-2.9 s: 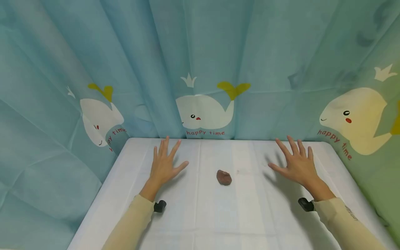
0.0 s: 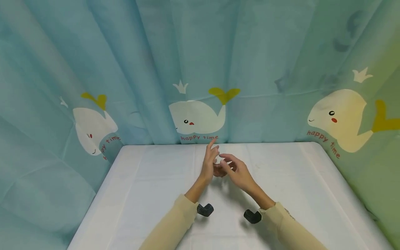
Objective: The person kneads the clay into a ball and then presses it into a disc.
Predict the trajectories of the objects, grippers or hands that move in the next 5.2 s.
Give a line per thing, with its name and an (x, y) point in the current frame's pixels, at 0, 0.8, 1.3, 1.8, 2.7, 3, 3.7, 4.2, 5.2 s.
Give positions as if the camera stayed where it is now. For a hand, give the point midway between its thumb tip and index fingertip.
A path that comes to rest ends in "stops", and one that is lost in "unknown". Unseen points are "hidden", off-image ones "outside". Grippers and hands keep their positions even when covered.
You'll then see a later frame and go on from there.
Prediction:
brown clay lump: (219, 170) (228, 171) (229, 170) (226, 170) (227, 167) (230, 166) (233, 166) (231, 163) (224, 169)
left hand: (216, 144) (222, 146) (222, 145) (218, 142) (220, 139) (221, 139) (225, 137) (225, 137) (218, 137)
right hand: (219, 160) (232, 145) (236, 144) (231, 146) (233, 142) (238, 138) (242, 140) (240, 132) (230, 147)

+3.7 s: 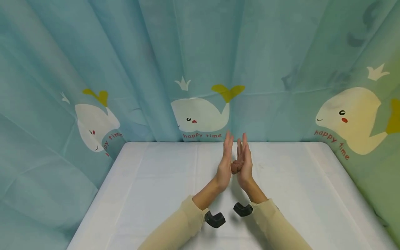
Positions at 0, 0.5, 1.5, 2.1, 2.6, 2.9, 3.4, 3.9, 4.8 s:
brown clay lump: (236, 167) (234, 164) (227, 170) (228, 172) (233, 172) (228, 170) (230, 171) (235, 170) (230, 172)
right hand: (246, 140) (244, 131) (233, 147) (236, 149) (239, 145) (236, 146) (238, 146) (243, 139) (239, 143)

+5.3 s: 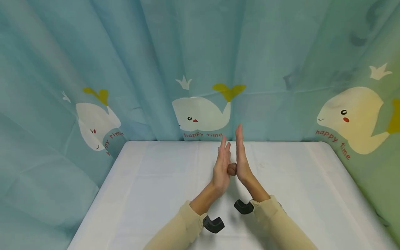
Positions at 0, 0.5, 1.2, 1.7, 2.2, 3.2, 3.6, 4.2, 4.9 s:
left hand: (221, 141) (225, 140) (227, 140) (224, 134) (227, 139) (223, 134) (225, 132) (225, 135) (228, 132)
right hand: (240, 134) (239, 137) (241, 135) (239, 144) (244, 139) (235, 137) (239, 140) (241, 140) (240, 146)

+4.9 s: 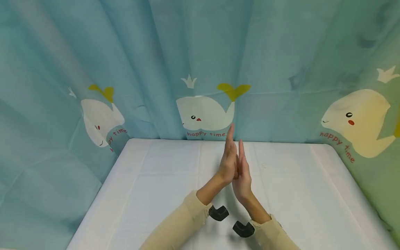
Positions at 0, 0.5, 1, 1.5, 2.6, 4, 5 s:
brown clay lump: (237, 171) (236, 168) (238, 169) (237, 168) (229, 169) (236, 164) (235, 167)
right hand: (244, 146) (246, 140) (248, 133) (246, 135) (235, 144) (244, 133) (241, 141)

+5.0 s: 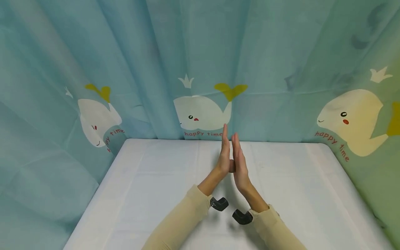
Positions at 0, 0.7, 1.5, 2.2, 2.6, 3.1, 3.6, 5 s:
brown clay lump: (232, 166) (233, 167) (237, 168) (240, 164) (234, 166) stops
left hand: (226, 130) (227, 134) (234, 139) (231, 138) (229, 133) (229, 131) (230, 135) (230, 136)
right hand: (238, 140) (240, 138) (248, 136) (248, 130) (244, 139) (241, 142) (242, 142) (239, 138)

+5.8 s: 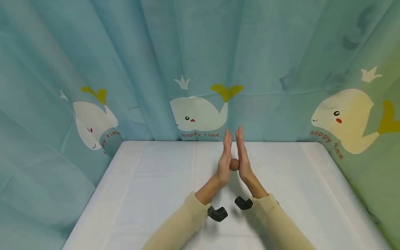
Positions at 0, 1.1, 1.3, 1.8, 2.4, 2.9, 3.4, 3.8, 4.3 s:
brown clay lump: (234, 165) (234, 163) (227, 165) (226, 167) (229, 165) (234, 164) (239, 164) (237, 166) (233, 167)
left hand: (227, 135) (228, 137) (222, 130) (222, 132) (222, 127) (226, 133) (231, 138) (231, 136) (228, 136)
right hand: (241, 136) (241, 131) (233, 140) (232, 141) (234, 141) (238, 135) (246, 130) (241, 135) (240, 136)

